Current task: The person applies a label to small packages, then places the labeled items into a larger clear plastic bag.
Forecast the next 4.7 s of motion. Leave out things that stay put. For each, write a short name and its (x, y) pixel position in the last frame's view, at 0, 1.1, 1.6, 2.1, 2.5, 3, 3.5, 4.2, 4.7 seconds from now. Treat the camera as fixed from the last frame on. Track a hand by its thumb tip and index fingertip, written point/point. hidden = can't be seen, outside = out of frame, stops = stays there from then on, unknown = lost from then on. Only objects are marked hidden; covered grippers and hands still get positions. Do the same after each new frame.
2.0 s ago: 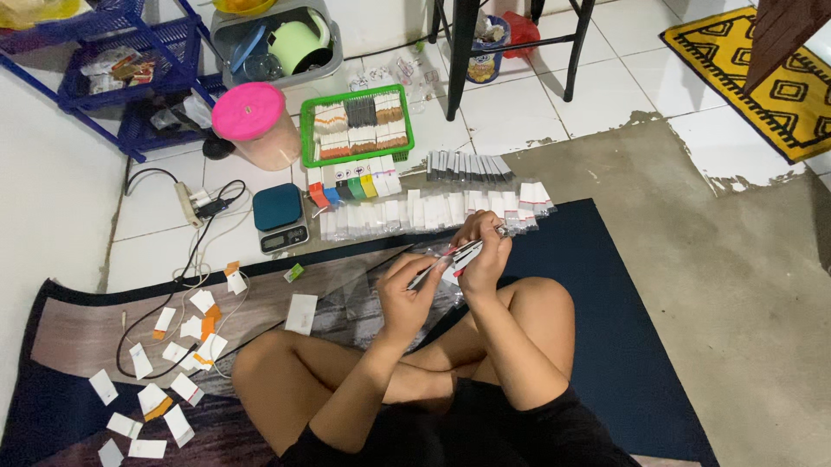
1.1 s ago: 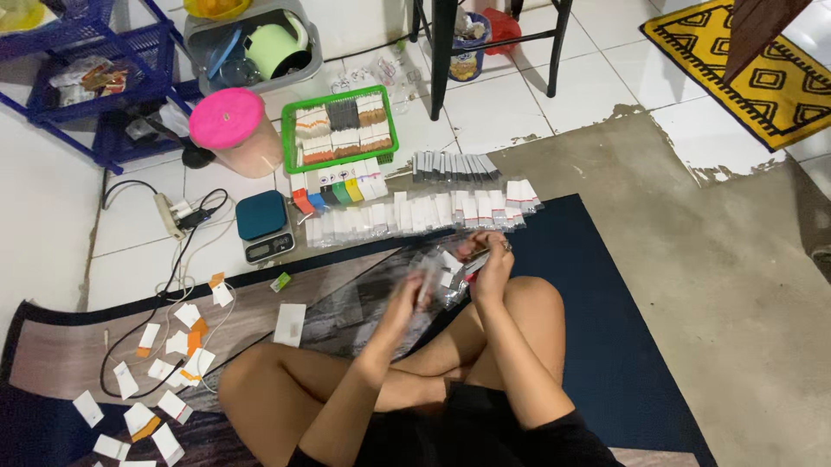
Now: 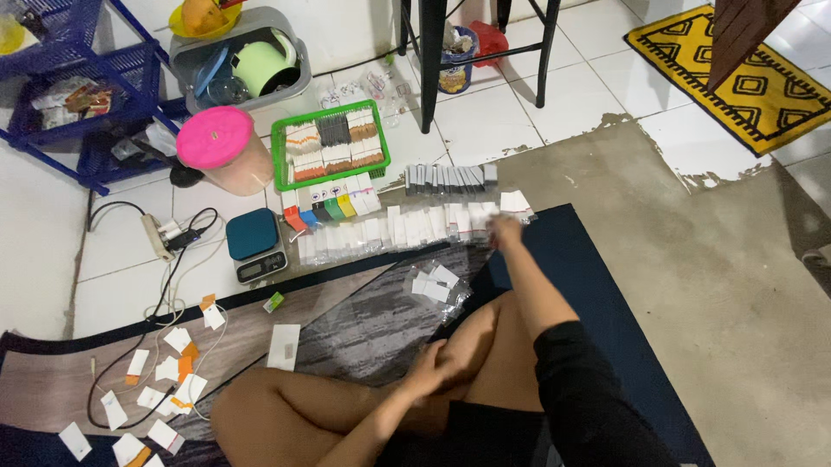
red and silver stapler: (495, 236) (456, 275) (466, 287) (447, 294) (428, 291) (455, 295) (468, 331) (484, 382) (449, 337)
clear packet with white and gray labels: (495, 224) (499, 166) stops
clear packet with white and gray labels: hidden (438, 269) (445, 270) (425, 275) (405, 264) (408, 290) (417, 332) (420, 389) (387, 343)
left hand: (454, 361)/(446, 338) (455, 375)/(443, 335) (443, 343)/(433, 327) (416, 286)/(412, 283) (408, 278)/(403, 273) (380, 290)/(380, 287) (390, 343)/(391, 341) (393, 399)/(390, 385) (359, 337)/(357, 321)
right hand: (489, 217)/(492, 224) (450, 285)/(459, 274) (438, 272)/(452, 269) (425, 270)/(437, 271) (417, 293)/(413, 274) (430, 287)/(432, 278) (442, 319)/(442, 311) (449, 379)/(448, 370) (418, 341)/(408, 328)

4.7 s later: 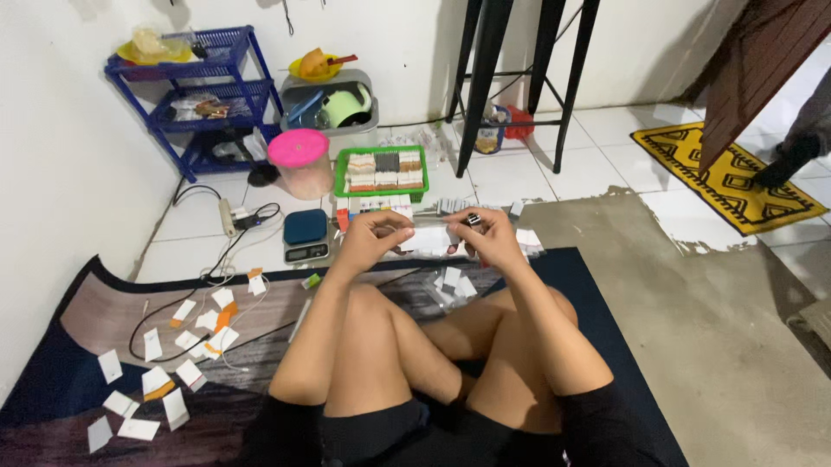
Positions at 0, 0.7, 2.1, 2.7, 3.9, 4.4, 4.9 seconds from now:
red and silver stapler: (475, 228) (485, 202) (467, 226) (464, 235) (475, 232) stops
clear packet with white and gray labels: (430, 239) (453, 210) (436, 214) (440, 218) (454, 240) stops
left hand: (412, 231)/(412, 223) (440, 204)/(445, 203) (452, 210)/(452, 213) (427, 206)/(429, 211) (454, 218)/(456, 215) (449, 215)/(449, 208) (456, 224)/(455, 225)
right hand: (454, 229)/(449, 219) (470, 206)/(466, 204) (449, 218)/(451, 220) (449, 224)/(450, 224) (459, 226)/(461, 222) (459, 225)/(463, 221) (460, 222)/(465, 217)

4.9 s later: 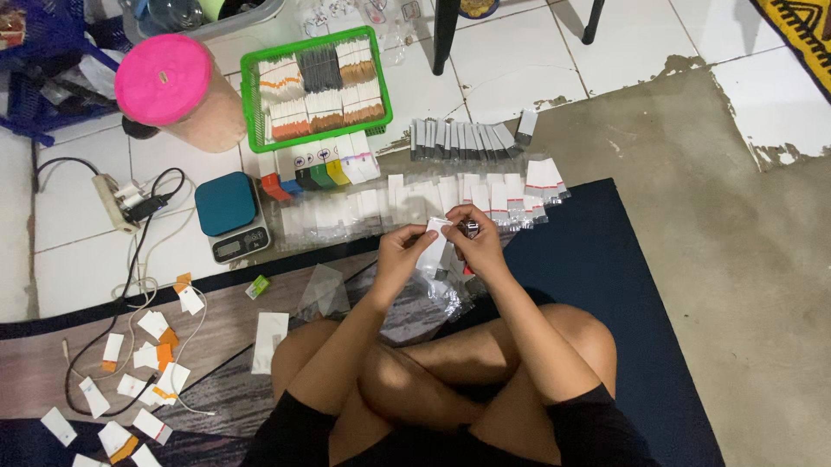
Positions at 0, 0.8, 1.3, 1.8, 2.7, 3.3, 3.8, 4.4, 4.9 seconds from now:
red and silver stapler: (470, 240) (479, 247) (487, 246) (488, 246) (463, 245) (530, 150) hidden hidden hidden
clear packet with white and gray labels: (432, 246) (428, 245) (448, 253) (450, 260) (437, 227) (522, 142) (511, 121) (497, 132) (523, 134)
left hand: (438, 232)/(436, 229) (431, 229)/(430, 227) (460, 247)/(457, 245) (469, 252)/(467, 252) (421, 220)/(412, 214) (441, 226)/(434, 213) (438, 223)/(437, 209) (429, 220)/(428, 207) (400, 198)/(399, 186)
right hand: (444, 228)/(450, 217) (471, 211)/(464, 208) (510, 217)/(501, 225) (509, 212)/(500, 217) (446, 230)/(448, 228) (526, 139)/(525, 141) (504, 120)/(526, 110) (493, 136)/(505, 127) (502, 184)/(511, 184)

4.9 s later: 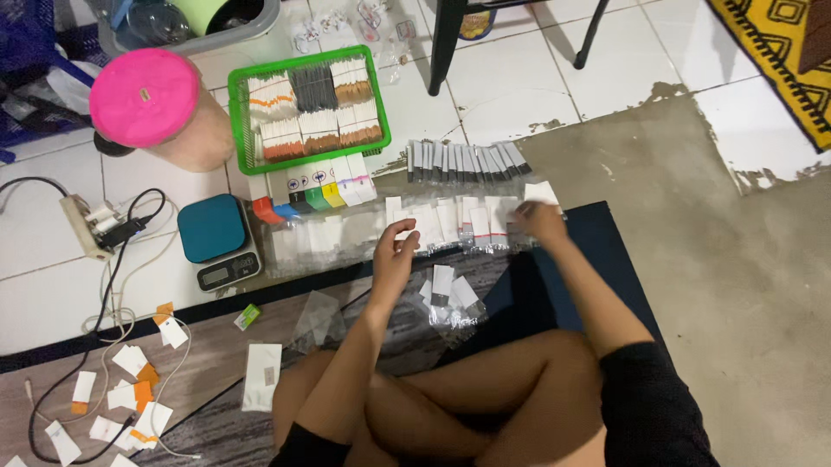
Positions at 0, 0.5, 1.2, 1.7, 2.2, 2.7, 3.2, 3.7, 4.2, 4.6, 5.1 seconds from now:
red and silver stapler: hidden hidden hidden (472, 290) (478, 289) (488, 293) (497, 287) stops
clear packet with white and gray labels: (441, 285) (441, 285) (458, 260) (444, 246) (453, 260) (460, 285) (462, 268) stops
left hand: (415, 235)/(412, 222) (412, 250)/(413, 239) (448, 272)/(436, 255) (439, 253)/(435, 252) (439, 256)/(440, 253) (446, 261)/(439, 255) (453, 262)/(453, 263) stops
right hand: (511, 214)/(518, 213) (445, 302)/(476, 291) (453, 277)/(467, 277) (441, 290)/(458, 259) (449, 281)/(465, 251) (465, 263)/(471, 278) (481, 260)/(477, 256) (478, 264)/(476, 262) (475, 266)/(475, 266) stops

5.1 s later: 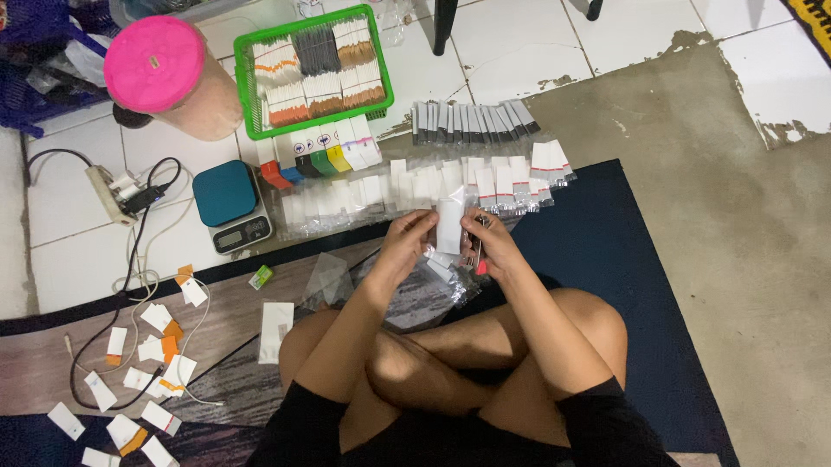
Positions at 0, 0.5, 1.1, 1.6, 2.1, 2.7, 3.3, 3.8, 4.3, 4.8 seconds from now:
clear packet with white and gray labels: (449, 227) (444, 223) (442, 225) (445, 225) (433, 218) (435, 218) (445, 215) (452, 215) (450, 215) (446, 225)
left hand: (437, 213)/(441, 215) (431, 210)/(431, 207) (441, 215)/(435, 205) (440, 214)/(435, 201) (430, 205)/(428, 204) (417, 203)/(415, 203) (423, 208)/(424, 213) (430, 210)/(427, 215) (425, 210)/(426, 210) (427, 217)/(428, 216)
right hand: (461, 218)/(464, 222) (461, 217)/(462, 215) (456, 218)/(462, 216) (460, 215)/(461, 214) (448, 223)/(452, 215) (457, 217)/(459, 215) (461, 211)/(465, 205) (468, 208)/(470, 206) (466, 207)/(467, 202) (461, 215)/(462, 210)

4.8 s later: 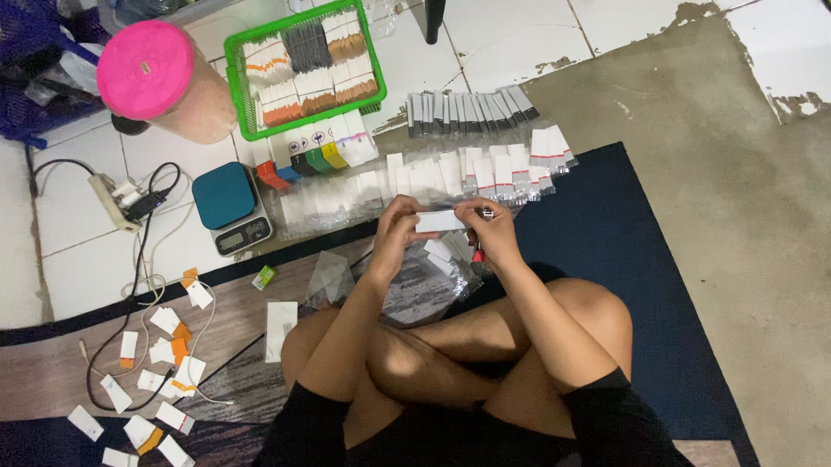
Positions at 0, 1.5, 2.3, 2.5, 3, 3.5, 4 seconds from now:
clear packet with white and gray labels: (440, 221) (447, 217) (436, 222) (436, 229) (436, 238) (431, 213) (417, 214)
left hand: (421, 214)/(421, 213) (422, 219)/(424, 214) (423, 218)/(425, 210) (422, 221)/(423, 213) (414, 238)/(425, 234) (427, 205)/(418, 204) (433, 206)/(433, 214)
right hand: (455, 210)/(455, 205) (467, 203)/(465, 200) (450, 216)/(449, 209) (456, 220)/(451, 210) (459, 230)/(450, 225) (445, 218)/(449, 205) (436, 228)/(438, 224)

